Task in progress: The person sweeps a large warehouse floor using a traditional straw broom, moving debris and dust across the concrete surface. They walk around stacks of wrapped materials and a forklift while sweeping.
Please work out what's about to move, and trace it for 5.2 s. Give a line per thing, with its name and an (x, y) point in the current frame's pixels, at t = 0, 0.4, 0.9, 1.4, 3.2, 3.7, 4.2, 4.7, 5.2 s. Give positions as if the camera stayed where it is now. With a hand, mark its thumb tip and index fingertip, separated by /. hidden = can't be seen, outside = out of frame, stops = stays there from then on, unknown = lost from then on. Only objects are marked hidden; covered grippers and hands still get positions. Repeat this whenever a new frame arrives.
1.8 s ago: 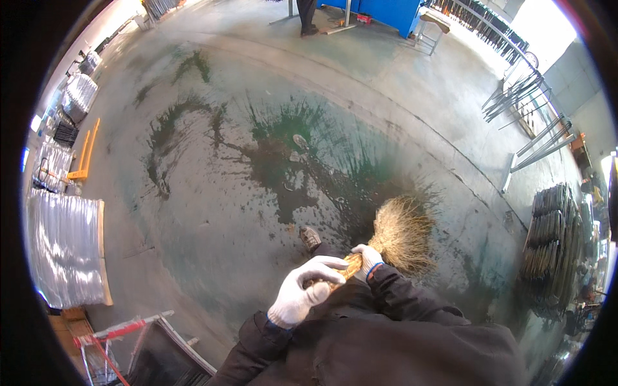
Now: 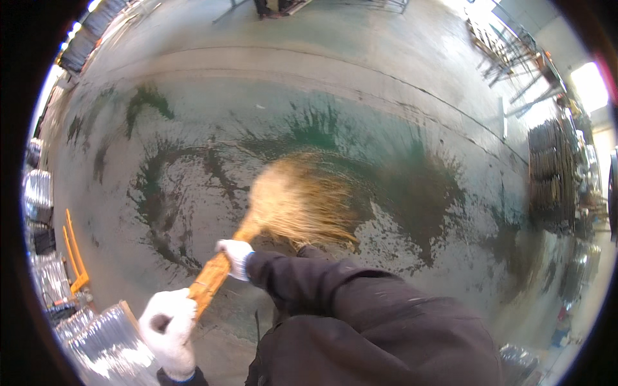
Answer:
straw broom: (248, 229) (126, 223) (246, 219) (117, 173) (86, 203) (172, 306) (275, 332) (188, 271) (136, 285)
left hand: (188, 314)/(185, 311) (79, 355)/(84, 357) (155, 253)/(158, 251) (70, 214)/(66, 219) unknown
right hand: (218, 254)/(217, 250) (116, 249)/(122, 256) (254, 220)/(254, 224) (122, 213)/(124, 204) (63, 208)/(65, 210) (161, 287)/(164, 281) (249, 316)/(250, 317) (156, 294)/(161, 292) (133, 308)/(141, 306)

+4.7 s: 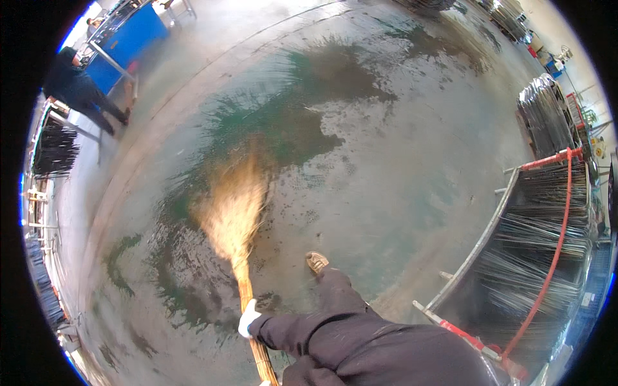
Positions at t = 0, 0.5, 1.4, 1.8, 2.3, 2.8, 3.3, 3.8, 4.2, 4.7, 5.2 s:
straw broom: (241, 270) (220, 339) (183, 361) (149, 375) (137, 323) (124, 326) (127, 364) (147, 378) outside (114, 373) (99, 328)
left hand: (273, 384)/(283, 382) outside outside outside (154, 378)/(157, 377) (141, 377)/(144, 376) outside outside outside outside (108, 359)/(109, 359)
right hand: (248, 332)/(251, 328) (249, 373)/(253, 364) (214, 378)/(216, 374) outside (159, 333)/(161, 333) (151, 347)/(154, 346) (149, 381)/(153, 379) (161, 385)/outside outside outside/(135, 385) (111, 331)/(112, 331)

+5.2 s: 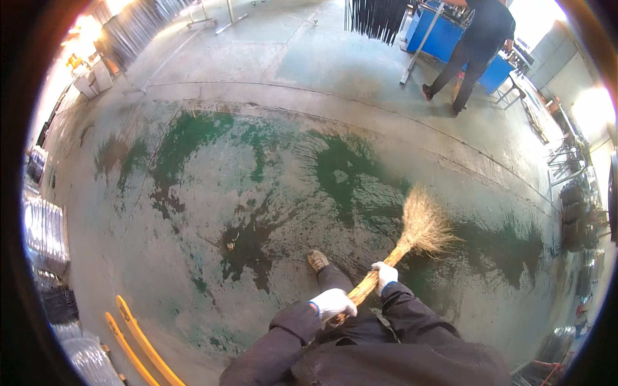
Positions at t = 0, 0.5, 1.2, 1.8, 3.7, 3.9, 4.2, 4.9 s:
straw broom: (398, 253) (285, 188) (234, 271) (123, 277) (95, 159) (109, 147) (129, 130) (87, 157)
left hand: (353, 316)/(347, 314) (278, 282)/(277, 283) (202, 371)/(203, 366) (103, 337)/(105, 335) (66, 203)/(69, 203) (80, 176)/(82, 177) (97, 152)/(99, 154) (66, 194)/(71, 196)
right hand: (372, 265)/(373, 266) (270, 237)/(272, 242) (227, 302)/(231, 304) (123, 304)/(126, 304) (98, 186)/(99, 188) (116, 167)/(117, 168) (131, 152)/(133, 154) (82, 182)/(86, 184)

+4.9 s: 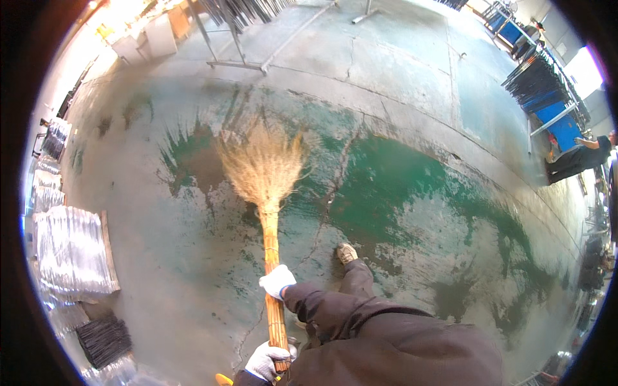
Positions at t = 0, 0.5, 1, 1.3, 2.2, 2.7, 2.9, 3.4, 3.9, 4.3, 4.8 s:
straw broom: (269, 227) (312, 309) (184, 256) (154, 254) (184, 306) (117, 219) (125, 210) (205, 293) (218, 268) (136, 212) (112, 202)
left hand: (282, 352)/(288, 342) (241, 372)/(244, 368) (167, 341)/(172, 335) (152, 348)/(159, 340) (126, 311)/(130, 307) (97, 282)/(102, 278) (95, 275)/(103, 273) (138, 287)/(144, 287) (141, 279)/(147, 279) (104, 269)/(111, 270) (82, 255)/(87, 255)
right hand: (261, 279)/(271, 280) (285, 322)/(286, 318) (184, 284)/(189, 285) (152, 287)/(165, 287) (179, 300)/(180, 299) (113, 241)/(119, 243) (118, 234)/(125, 238) (206, 284)/(207, 282) (198, 272)/(201, 273) (130, 241)/(134, 242) (116, 230)/(121, 233)

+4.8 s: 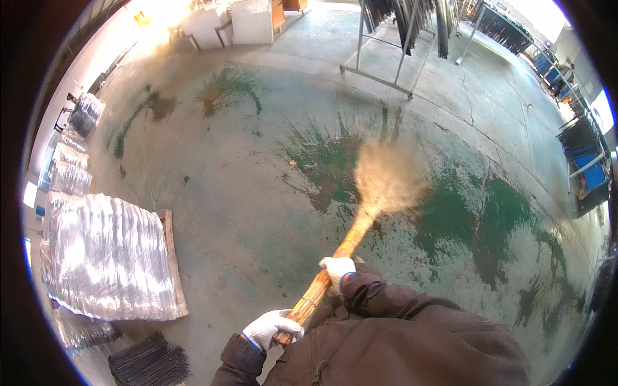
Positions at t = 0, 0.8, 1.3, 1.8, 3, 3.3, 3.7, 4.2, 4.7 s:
straw broom: (361, 224) (210, 145) (219, 127) (208, 128) (146, 134) (131, 126) (122, 116) (142, 107) (155, 95)
left hand: (300, 326)/(303, 321) (176, 192)/(179, 195) (159, 168)/(165, 171) (157, 140)/(158, 143) (115, 139)/(116, 143) (104, 139)/(106, 141) (103, 138)/(106, 140) (119, 120)/(122, 121) (124, 106)/(127, 110)
right hand: (322, 262)/(326, 266) (195, 181)/(199, 184) (213, 165)/(215, 165) (200, 160)/(202, 162) (147, 152)/(149, 156) (126, 147)/(127, 148) (120, 135)/(122, 137) (145, 119)/(146, 120) (144, 113)/(145, 115)

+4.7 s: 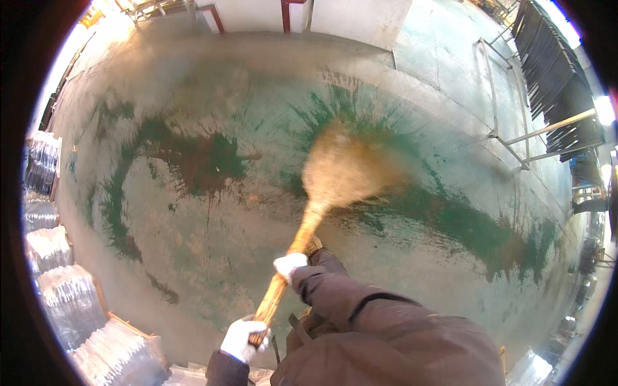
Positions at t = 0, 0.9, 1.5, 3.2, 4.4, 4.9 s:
straw broom: (310, 222) (380, 177) (345, 162) (96, 226) (68, 196) (60, 172)
left hand: (263, 326)/(264, 318) (309, 275)/(311, 276) (290, 237)/(295, 239) (82, 283)/(85, 279) (49, 227)/(51, 225) (45, 225)/(47, 224)
right hand: (281, 268)/(283, 270) (336, 221)/(336, 223) (314, 202)/(316, 204) (100, 247)/(102, 247) (71, 213)/(73, 214) (64, 199)/(65, 200)

